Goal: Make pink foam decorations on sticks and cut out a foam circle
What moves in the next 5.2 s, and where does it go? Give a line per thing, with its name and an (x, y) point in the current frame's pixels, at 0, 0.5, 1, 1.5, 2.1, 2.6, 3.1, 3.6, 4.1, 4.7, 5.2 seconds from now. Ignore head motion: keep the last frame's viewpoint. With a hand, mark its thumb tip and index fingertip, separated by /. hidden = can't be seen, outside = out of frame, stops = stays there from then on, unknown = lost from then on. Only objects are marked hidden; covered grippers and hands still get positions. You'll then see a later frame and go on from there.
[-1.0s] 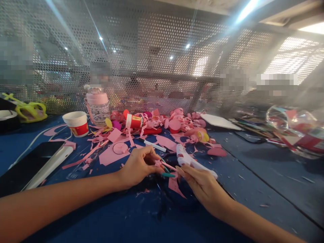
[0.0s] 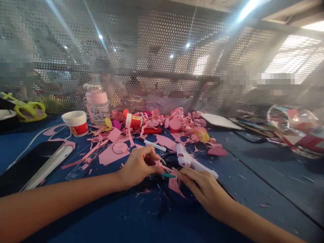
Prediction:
pink stick with small foam decoration: (168, 169) (168, 169) (167, 169) (168, 169) (168, 168) (183, 164) (176, 164) (171, 168) (170, 168) (178, 161) (176, 163)
left hand: (168, 172)/(157, 162) (168, 171)/(156, 163) (167, 171)/(157, 163) (167, 171)/(156, 163) (166, 171)/(159, 160) (168, 171)/(162, 149) (167, 171)/(166, 143) (165, 166)/(167, 154) (166, 167)/(165, 159) (167, 171)/(161, 139) (161, 161)/(165, 144)
right hand: (180, 174)/(183, 187) (179, 173)/(185, 188) (179, 174)/(183, 187) (179, 173)/(182, 185) (180, 172)/(184, 186) (196, 169)/(191, 180) (188, 172)/(188, 185) (182, 174)/(186, 189) (181, 174)/(186, 189) (187, 164)/(183, 180) (180, 163)/(179, 177)

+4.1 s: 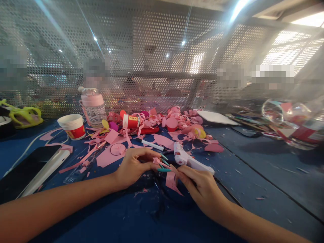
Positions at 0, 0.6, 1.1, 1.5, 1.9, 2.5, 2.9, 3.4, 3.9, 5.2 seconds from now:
pink stick with small foam decoration: (166, 166) (174, 159) (171, 162) (167, 167) (168, 167) (168, 167) (169, 162) (170, 142) (165, 142) (160, 129)
left hand: (162, 166)/(161, 157) (163, 169)/(156, 138) (157, 160)/(160, 143) (159, 166)/(163, 155) (158, 164)/(163, 157) (158, 164)/(164, 156) (162, 167)/(158, 136) (161, 167)/(161, 153) (164, 184)/(163, 176) (165, 185)/(167, 179)
right hand: (177, 172)/(182, 186) (182, 162)/(179, 177) (176, 161)/(175, 174) (171, 165)/(174, 179) (171, 166)/(175, 180) (172, 166)/(175, 178) (177, 160)/(173, 177) (169, 140)/(170, 157) (169, 132)/(179, 139) (163, 124)/(170, 128)

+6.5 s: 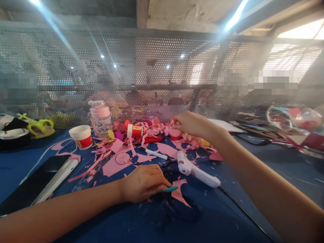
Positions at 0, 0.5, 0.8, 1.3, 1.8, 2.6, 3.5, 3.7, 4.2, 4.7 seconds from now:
pink stick with small foam decoration: (172, 124) (151, 151) (152, 151) (164, 138) (170, 150) (144, 135) (153, 151) (155, 152) (156, 154) (153, 154)
left hand: (168, 190)/(171, 189) (167, 189)/(170, 190) (166, 189)/(170, 190) (163, 180)/(167, 185) (159, 168)/(155, 154) (148, 135)/(151, 139) (158, 150)/(159, 155) (161, 152)/(161, 156) (157, 141)/(154, 128) (154, 141)/(153, 132)
right hand: (169, 128)/(175, 132) (160, 139)/(164, 143) (161, 141)/(165, 144) (166, 132)/(174, 140) (170, 140)/(184, 147) (142, 137)/(143, 145) (159, 161)/(148, 167) (150, 165)/(146, 163) (150, 161)/(144, 156) (149, 164)/(143, 160)

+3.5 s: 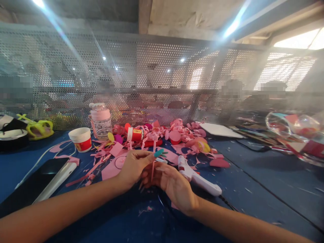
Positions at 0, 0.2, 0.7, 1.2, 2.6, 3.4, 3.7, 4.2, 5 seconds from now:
pink stick with small foam decoration: (154, 157) (156, 157) (156, 160) (154, 160) (149, 157) (151, 163) stops
left hand: (159, 155)/(160, 160) (162, 158)/(161, 162) (158, 147)/(155, 132) (155, 146)/(154, 136) (154, 153)/(146, 147) (155, 164)/(143, 156) (156, 162)/(142, 156) (156, 163)/(144, 156) (156, 164)/(141, 156)
right hand: (160, 167)/(149, 172) (151, 170)/(147, 168) (151, 167)/(145, 161) (149, 170)/(143, 166) (161, 154)/(156, 147) (154, 159)/(148, 154) (155, 158)/(149, 155) (155, 160)/(147, 158) (152, 162)/(146, 158)

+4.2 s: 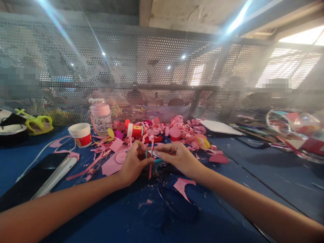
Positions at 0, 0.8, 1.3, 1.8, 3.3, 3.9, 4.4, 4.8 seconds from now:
right hand: (155, 154)/(148, 152) (153, 156)/(147, 153) (153, 156)/(146, 155) (155, 154)/(148, 151) (154, 159)/(145, 156) (155, 160)/(146, 161) (157, 160)/(148, 156) (156, 154)/(149, 154)

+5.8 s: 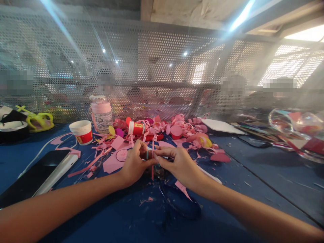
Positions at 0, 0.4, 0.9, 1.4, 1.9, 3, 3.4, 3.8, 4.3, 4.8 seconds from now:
right hand: (156, 157)/(148, 154) (156, 157)/(148, 157) (159, 157)/(151, 153) (161, 152)/(154, 149) (157, 156)/(148, 153) (158, 154)/(152, 150) (157, 157)/(148, 154) (157, 157)/(147, 156) (159, 160)/(151, 160) (162, 155)/(155, 149)

